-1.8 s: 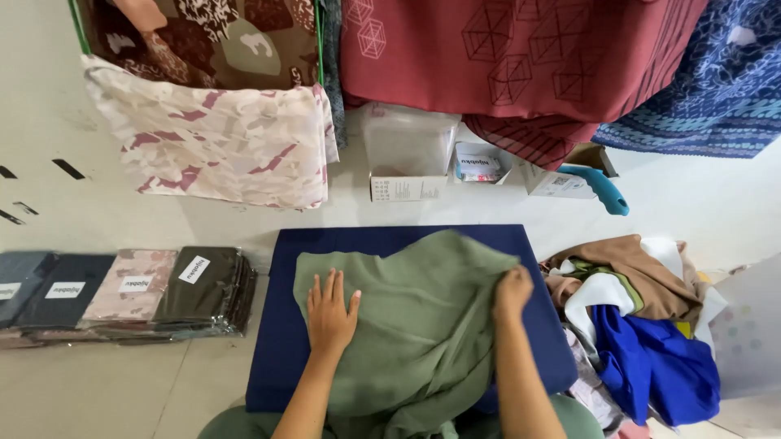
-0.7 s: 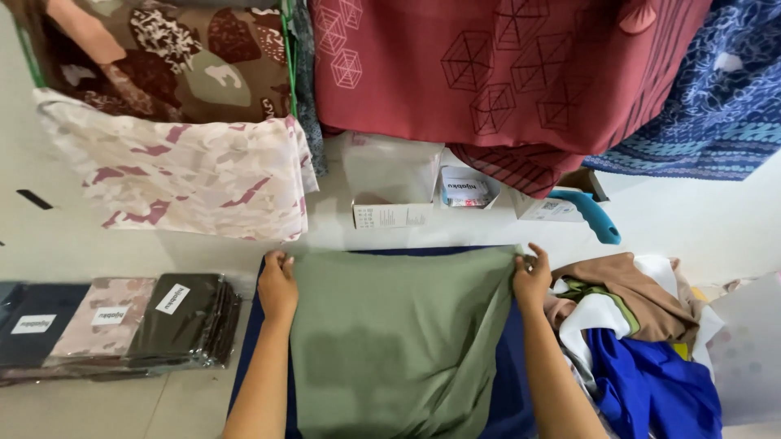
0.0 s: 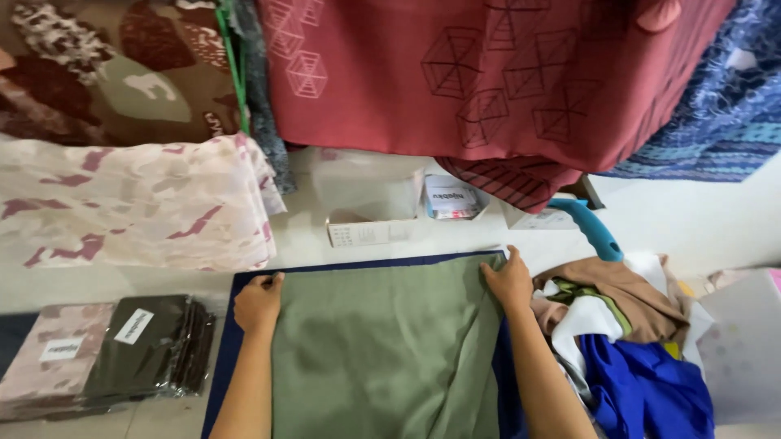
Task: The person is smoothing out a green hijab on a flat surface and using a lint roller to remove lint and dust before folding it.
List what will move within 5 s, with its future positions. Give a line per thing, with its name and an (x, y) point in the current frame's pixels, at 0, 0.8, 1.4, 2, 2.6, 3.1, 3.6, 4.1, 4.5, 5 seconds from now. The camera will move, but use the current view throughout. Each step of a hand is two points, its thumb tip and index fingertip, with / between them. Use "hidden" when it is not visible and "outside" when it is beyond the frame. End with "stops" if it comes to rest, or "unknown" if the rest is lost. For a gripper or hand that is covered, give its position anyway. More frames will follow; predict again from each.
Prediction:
green hijab: (384, 351) (383, 348) (384, 358) (377, 399) (399, 409) (391, 409) (390, 386) (395, 359) (391, 352) (384, 353)
left hand: (279, 276)/(269, 282) (269, 288)/(258, 278) (257, 276)/(241, 271) (275, 435)/outside (237, 424)/(226, 416) outside/(204, 438) (231, 384)/(214, 375) (266, 290)/(254, 294) (251, 287)/(248, 295) (252, 288)/(241, 282)
right hand: (483, 265)/(509, 247) (493, 264)/(506, 257) (516, 260)/(528, 259) (450, 398)/(456, 399) (547, 422)/(556, 411) (532, 438)/(549, 411) (539, 359)/(541, 353) (500, 279)/(501, 273) (500, 273)/(503, 272) (492, 273)/(499, 267)

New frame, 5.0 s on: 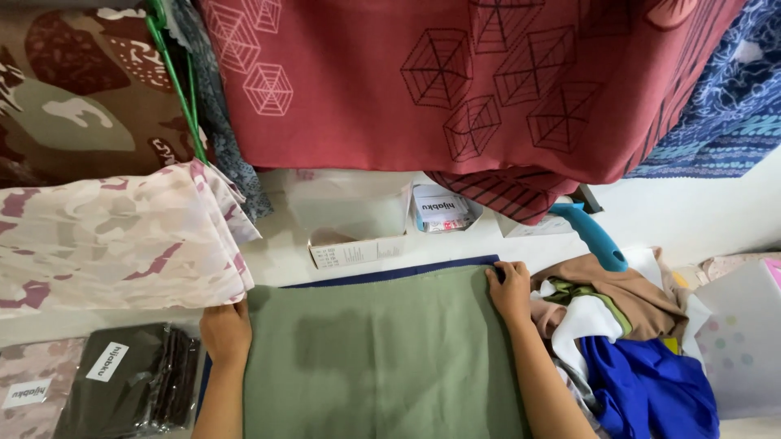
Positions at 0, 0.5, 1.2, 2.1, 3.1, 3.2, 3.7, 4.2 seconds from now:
green hijab: (381, 360) (382, 351) (378, 359) (383, 416) (394, 415) (391, 412) (397, 409) (395, 418)
left hand: (240, 298)/(228, 292) (231, 289)/(227, 288) (243, 292)/(231, 306) outside outside outside outside (290, 415)/(267, 383)
right hand: (489, 272)/(496, 265) (517, 263)/(536, 254) (487, 261)/(501, 250) outside/(543, 424) (567, 430)/(579, 410) (566, 429)/(578, 409) (565, 433)/(588, 413) outside/(404, 398)

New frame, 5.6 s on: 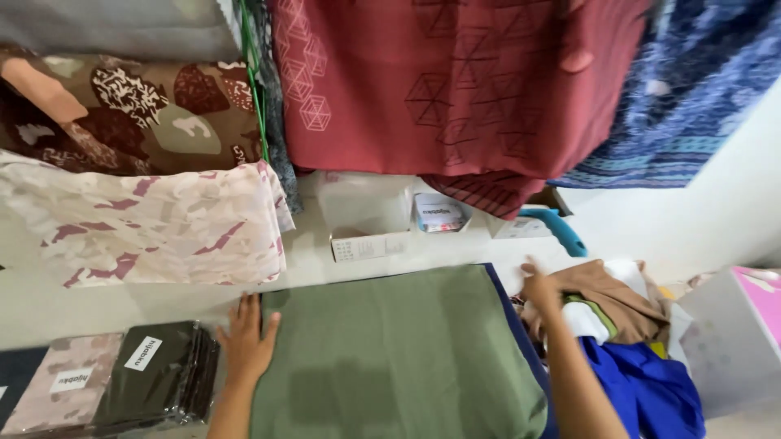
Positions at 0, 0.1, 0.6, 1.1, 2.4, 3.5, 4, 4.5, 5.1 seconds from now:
green hijab: (393, 360) (393, 384) stops
blue-handled lint roller: (553, 223) (563, 227) (580, 214) outside (279, 305) (349, 302) (451, 397) (409, 307) (470, 337)
left hand: (277, 316)/(253, 293) (269, 326)/(246, 302) (238, 370)/(223, 350) (217, 401)/(226, 377) (290, 384)/(264, 363) stops
right hand: (526, 277)/(526, 262) (587, 263)/(575, 245) (577, 218)/(586, 196) outside/(349, 421) (300, 319)/(300, 297) (362, 323)/(364, 299) outside/(474, 409) (418, 330)/(421, 307) (479, 371)/(484, 343)

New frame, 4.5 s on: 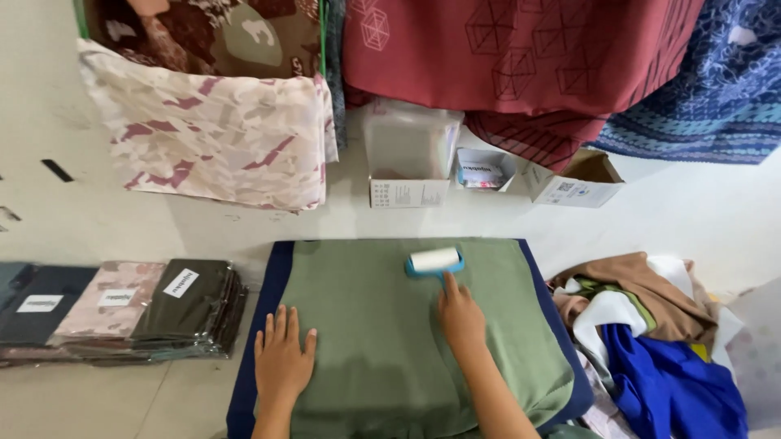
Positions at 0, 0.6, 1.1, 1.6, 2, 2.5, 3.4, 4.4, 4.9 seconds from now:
green hijab: (409, 341) (409, 341) (409, 341) (409, 341) (409, 341) (409, 341) (409, 341) (409, 341) (420, 357)
blue-handled lint roller: (437, 267) (493, 302) (501, 308) (535, 300) (516, 251) (555, 352) (564, 364) (609, 171) (609, 171)
left hand: (312, 334)/(289, 311) (315, 334)/(292, 312) (315, 335)/(292, 310) (318, 335)/(295, 312) (317, 334)/(294, 311) (309, 330)/(291, 306) (313, 352)/(302, 323) (316, 332)/(305, 312) (275, 365)/(264, 381)
right hand: (442, 296)/(448, 275) (501, 341)/(508, 315) (509, 349)/(516, 323) (545, 334)/(554, 312) (526, 275)/(533, 257) (587, 396)/(581, 361) (618, 388)/(586, 355) (642, 170)/(642, 152) (564, 379)/(595, 380)

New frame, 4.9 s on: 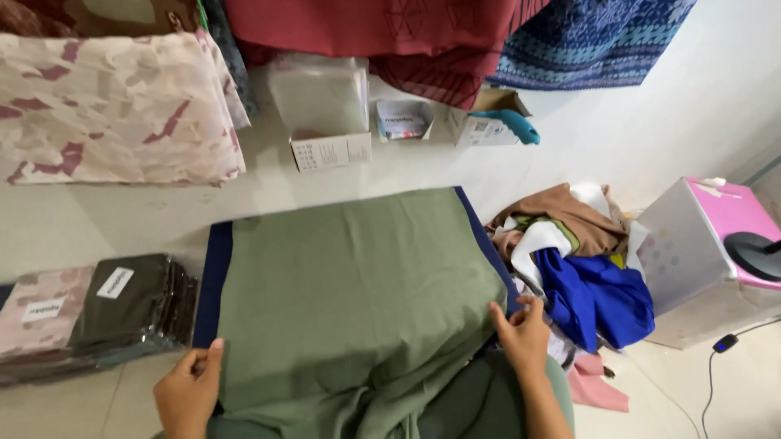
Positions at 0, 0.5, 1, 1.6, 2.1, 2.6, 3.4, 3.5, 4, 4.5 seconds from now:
green hijab: (360, 311) (361, 324) (366, 332) (362, 334) (359, 324) (362, 333) stops
left hand: (217, 347)/(209, 366) (229, 384)/(213, 401) (220, 385)/(215, 397) (213, 390)/(212, 391) (214, 389)/(211, 393) (216, 387)/(212, 392) (215, 390)/(209, 389) (215, 390)/(208, 388) (210, 397)/(212, 390) (217, 383)/(208, 386)
right hand: (495, 308)/(520, 304) (509, 329)/(529, 302) (497, 325)/(524, 294) (481, 319)/(521, 298) (509, 319)/(524, 297) (488, 321)/(489, 320) (493, 320)/(496, 319) (496, 319)/(499, 318) (507, 309)/(501, 313) (505, 316)/(506, 308)

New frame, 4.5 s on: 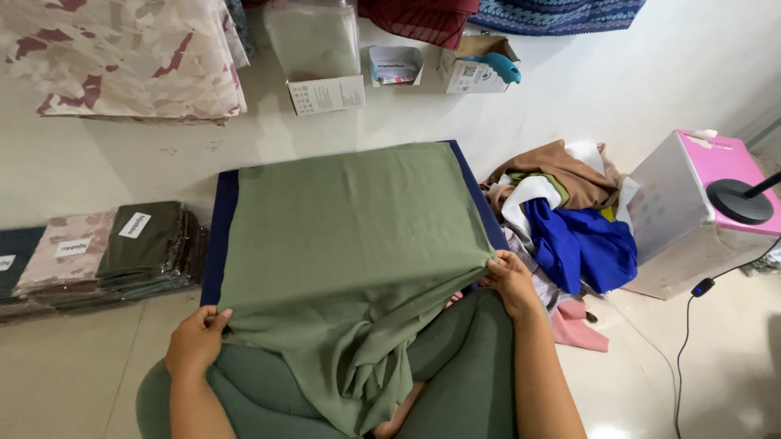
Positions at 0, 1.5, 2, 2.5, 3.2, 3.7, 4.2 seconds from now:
green hijab: (354, 268) (359, 266) (361, 264) (348, 245) (346, 223) (351, 232) (346, 230)
left hand: (227, 313)/(219, 317) (217, 320)/(220, 326) (205, 297)/(199, 293) (184, 266)/(174, 259) (223, 173)/(214, 176) (231, 177)/(217, 177) (265, 275)/(249, 302)
right hand: (491, 261)/(493, 255) (493, 265)/(483, 264) (514, 251)/(512, 250) (517, 212)/(523, 203) (452, 139)/(455, 135) (458, 150)/(462, 156) (441, 254)/(441, 276)

